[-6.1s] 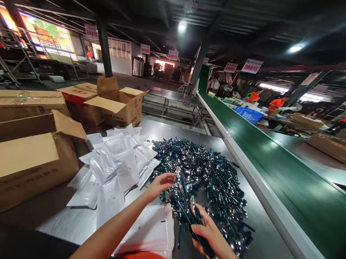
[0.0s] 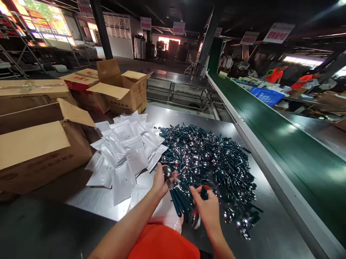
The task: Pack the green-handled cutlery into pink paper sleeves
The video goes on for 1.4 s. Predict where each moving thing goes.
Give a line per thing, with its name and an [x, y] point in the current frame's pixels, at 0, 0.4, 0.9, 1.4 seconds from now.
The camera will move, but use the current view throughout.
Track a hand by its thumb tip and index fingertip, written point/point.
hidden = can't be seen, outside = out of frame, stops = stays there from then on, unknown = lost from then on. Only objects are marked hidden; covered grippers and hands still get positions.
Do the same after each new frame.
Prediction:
bunch of green-handled spoons: hidden [166, 194] [172, 204] [176, 203]
right hand: [190, 185]/[195, 193] [193, 186]/[189, 188] [185, 179]/[184, 184] [193, 170]/[196, 175]

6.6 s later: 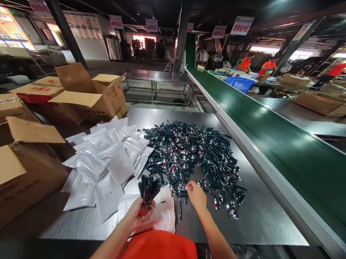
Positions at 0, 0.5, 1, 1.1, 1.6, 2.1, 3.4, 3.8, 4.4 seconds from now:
bunch of green-handled spoons: [148, 194] [148, 186] [157, 190] [159, 191] [160, 195] [157, 197] [161, 204] [163, 205] [164, 208]
green-handled spoon: hidden [199, 199] [165, 205] [161, 208] hidden hidden hidden hidden hidden
left hand: [151, 196]/[150, 202] [145, 188]/[146, 194] unknown
right hand: [188, 186]/[186, 187] [203, 198]/[203, 200] [182, 202]/[177, 204] [177, 201]/[171, 202] [178, 194]/[180, 190] [178, 195]/[177, 186] [176, 198]/[170, 188] [174, 193]/[175, 194] [175, 193]/[172, 194]

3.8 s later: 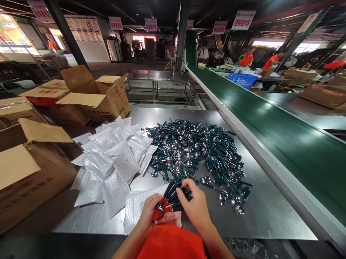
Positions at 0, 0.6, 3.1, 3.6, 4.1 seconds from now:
bunch of green-handled spoons: [170, 199] [171, 202] hidden [187, 202] [189, 192]
pale pink padded sleeve: [150, 210] [150, 210] [151, 207] [150, 213] [147, 223]
left hand: [164, 194]/[161, 204] [167, 197]/[165, 204] [173, 202]/[171, 204] unknown

